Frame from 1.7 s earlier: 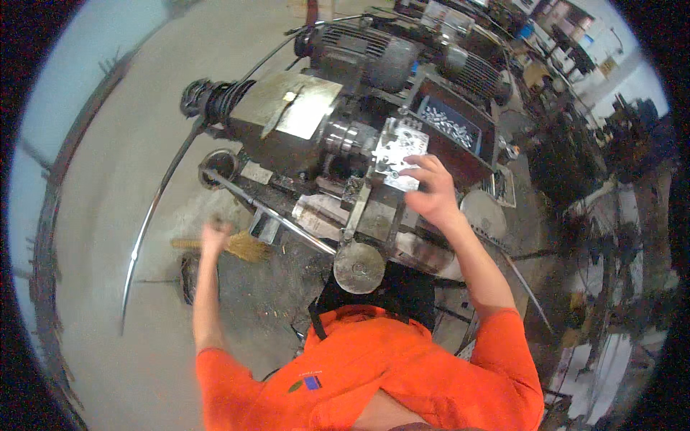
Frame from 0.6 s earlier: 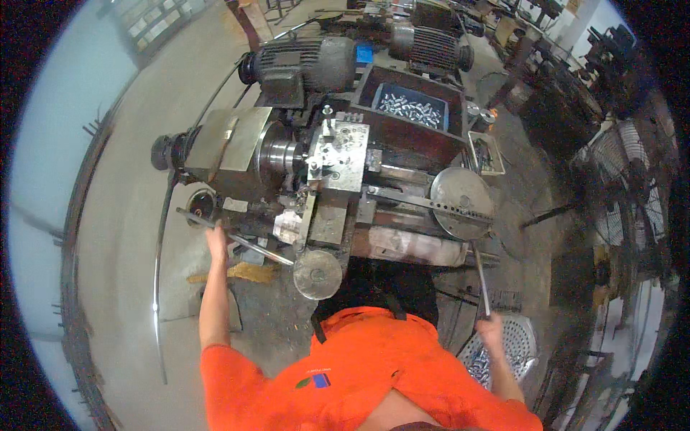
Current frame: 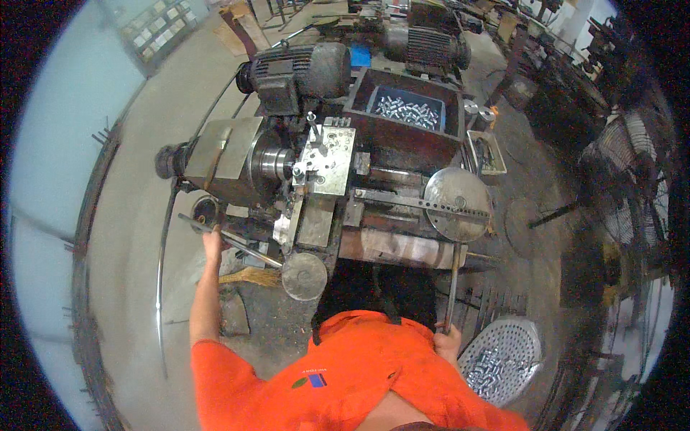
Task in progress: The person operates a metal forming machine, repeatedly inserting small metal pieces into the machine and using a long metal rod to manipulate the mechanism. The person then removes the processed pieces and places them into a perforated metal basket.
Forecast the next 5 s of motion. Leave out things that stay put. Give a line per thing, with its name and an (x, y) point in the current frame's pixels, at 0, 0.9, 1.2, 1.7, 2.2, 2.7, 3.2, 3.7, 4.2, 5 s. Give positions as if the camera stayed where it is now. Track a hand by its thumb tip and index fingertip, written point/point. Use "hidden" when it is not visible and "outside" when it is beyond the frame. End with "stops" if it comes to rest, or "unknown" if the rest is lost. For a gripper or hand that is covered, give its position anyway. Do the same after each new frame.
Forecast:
long curved metal lever: (166, 226) (166, 226) (166, 226) (166, 226) (166, 238) (173, 230) (179, 226) (180, 221) (178, 225) (174, 236)
straight steel feed lever: (452, 293) (530, 276) stops
left hand: (219, 223)/(220, 226) (250, 256)/(241, 252) (262, 254)/(254, 255) (248, 260)/(242, 254) (169, 284)/(160, 284) (177, 281)/(172, 289) (190, 287)/(182, 292) (190, 269)/(177, 268) (264, 227)/(261, 220) (274, 231)/(272, 229)
right hand: (437, 333)/(438, 327) (492, 301)/(510, 281) (465, 306)/(469, 296) (403, 198)/(395, 180) (295, 178)/(300, 171) (293, 179)/(296, 170) (365, 137)/(377, 133) (440, 190)/(440, 171) (519, 344)/(520, 344) (504, 321)/(501, 320)

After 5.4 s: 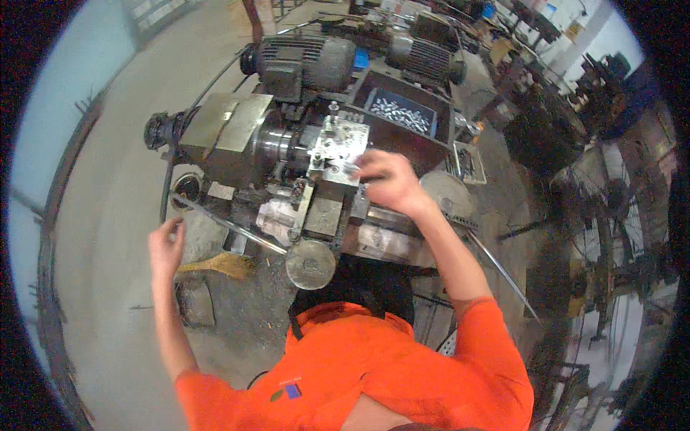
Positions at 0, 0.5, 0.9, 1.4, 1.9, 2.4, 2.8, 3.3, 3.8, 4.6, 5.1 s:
long curved metal lever: (165, 199) (163, 219) (161, 217) (138, 208) (148, 200) stops
straight steel feed lever: (506, 275) (506, 275) (506, 275) (506, 275) (506, 275) (501, 276) (452, 297) (441, 290) (505, 271) (513, 276) (513, 276)
metal tool carriage block: (340, 152) (340, 152) (340, 152) (340, 152) (340, 152) (337, 155) (329, 151) (323, 150) (338, 152) (342, 148) (342, 148)
small metal sleeve: (354, 171) (301, 150) stops
left hand: (184, 226)/(181, 221) (163, 284)/(163, 288) (174, 278)/(165, 284) (120, 262)/(118, 259) (226, 246)/(217, 239) (209, 230)/(204, 226) (205, 203)/(208, 208) (204, 203)/(207, 208) (212, 201)/(216, 208) (237, 244)/(229, 240) (199, 237)/(195, 230)
right hand: (374, 191)/(356, 177) (307, 158)/(305, 154) (302, 152)/(309, 150) (304, 151)/(306, 150) (427, 213)/(425, 196) (504, 295)/(509, 290) (445, 335)/(444, 335) (422, 336)/(421, 333) (507, 285)/(518, 276) (443, 296)/(444, 286) (358, 178)/(353, 159)

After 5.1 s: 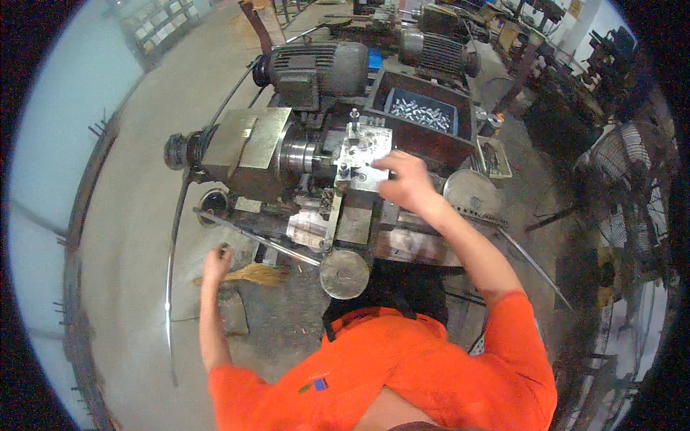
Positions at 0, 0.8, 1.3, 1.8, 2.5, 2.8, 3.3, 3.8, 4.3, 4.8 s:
long curved metal lever: (176, 221) (191, 224) (189, 207) (193, 217) (182, 218) (184, 225) (190, 243) (190, 243) (192, 246) (163, 232)
small metal sleeve: hidden hidden hidden hidden (491, 341) (477, 279) (379, 250) (331, 177) (325, 162) (329, 159)
left hand: (229, 253)/(224, 246) (203, 293)/(193, 298) (193, 257)/(189, 259) (198, 248)/(194, 251) (188, 252)/(183, 249) (251, 239)/(244, 222) (379, 252)/(373, 257) (261, 233)/(256, 223) (208, 301)/(198, 300) (150, 280)/(149, 277)
right hand: (385, 185)/(378, 167) (328, 169)/(333, 161) (458, 172)/(458, 152) (481, 362)/(485, 360) (486, 347)/(490, 345) (469, 307)/(472, 290) (390, 282)/(378, 266) (351, 200)/(342, 190) (332, 171)/(326, 167) (334, 173)/(330, 168)

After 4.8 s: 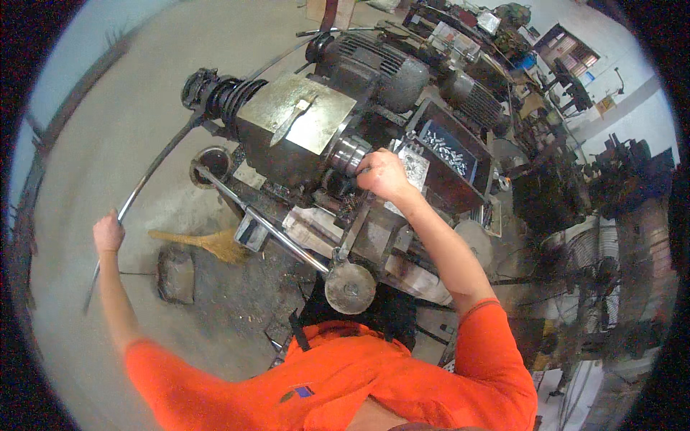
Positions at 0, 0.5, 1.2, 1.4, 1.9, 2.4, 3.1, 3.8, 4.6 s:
long curved metal lever: (148, 172) (167, 167) (167, 167) (167, 167) (167, 167) (167, 167) (167, 167) (167, 167) (187, 166)
straight steel feed lever: (514, 327) (514, 327) (471, 328) (447, 331) (442, 327) (502, 320) stops
metal tool carriage block: (408, 176) (408, 176) (375, 171) (381, 171) (373, 167) (389, 176) (403, 177) stops
left hand: (115, 223)/(114, 218) (243, 242)/(236, 234) (220, 191)/(219, 200) (235, 190)/(236, 198) (233, 188)/(234, 198) (231, 190)/(235, 197) (248, 238)/(239, 231) (137, 199)/(134, 198) (178, 232)/(173, 225)
right hand: (365, 182)/(361, 174) (444, 256)/(444, 238) (466, 350)/(470, 349) (429, 360)/(428, 357) (421, 357)/(420, 352) (489, 320)/(509, 311) (444, 328)/(448, 318) (367, 182)/(365, 170) (459, 187)/(461, 183)

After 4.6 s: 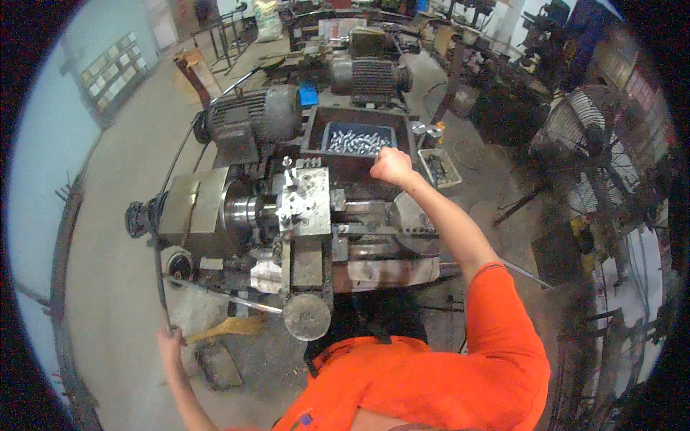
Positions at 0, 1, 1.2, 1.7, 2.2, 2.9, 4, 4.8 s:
long curved metal lever: (160, 280) (153, 279) (153, 287) (164, 308) (164, 308) (164, 308) (140, 288) (147, 288)
straight steel feed lever: (517, 269) (517, 269) (517, 269) (517, 269) (517, 269) (517, 269) (517, 269) (502, 261)
small metal sleeve: hidden (481, 354) (486, 339) (347, 284) (314, 278) (270, 211) stops
left hand: (179, 331)/(174, 328) (167, 312)/(166, 314) (168, 325)/(162, 325) (325, 276)/(339, 290) (323, 272)/(322, 281) (177, 345)/(164, 339) (145, 331)/(140, 328) (207, 303)/(201, 300)
right hand: (372, 171)/(375, 165) (483, 360)/(484, 357) (481, 350)/(483, 346) (374, 306)/(354, 292) (342, 301)/(325, 284) (281, 217)/(283, 210) (299, 224)/(283, 214) (506, 275)/(510, 264)

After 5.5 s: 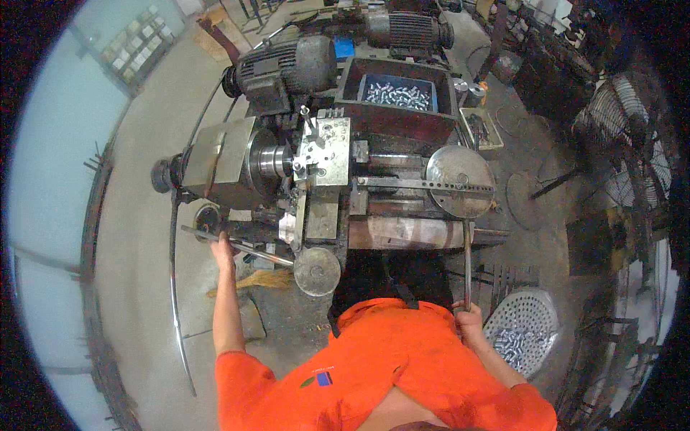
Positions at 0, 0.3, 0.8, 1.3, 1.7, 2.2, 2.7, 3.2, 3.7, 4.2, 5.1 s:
long curved metal lever: (172, 242) (172, 242) (172, 242) (172, 242) (172, 242) (172, 242) (185, 244) (184, 231) (182, 250) (197, 243) (180, 265)
straight steel feed lever: (468, 275) (471, 273) (540, 245) (540, 254) stops
small metal sleeve: (288, 159) (288, 159) (288, 159) (288, 159) (288, 159) (331, 136) (372, 117) (410, 102) hidden hidden hidden
left hand: (223, 232)/(226, 235) (224, 231)/(227, 234) (221, 232)/(232, 237) (266, 257)/(260, 259) (265, 263)/(255, 260) (165, 282)/(162, 280) (205, 304)/(196, 306) (202, 285)/(201, 283) (194, 280)/(197, 279) (203, 279)/(204, 271) (340, 243)/(356, 249)
right hand: (458, 316)/(454, 307) (467, 311)/(466, 304) (532, 248)/(548, 232) (464, 291)/(467, 279) (461, 239)/(458, 223) (291, 178)/(293, 168) (294, 174)/(297, 165) (416, 118)/(415, 108) (532, 253)/(532, 241) (492, 342)/(496, 340) (382, 284)/(365, 270)

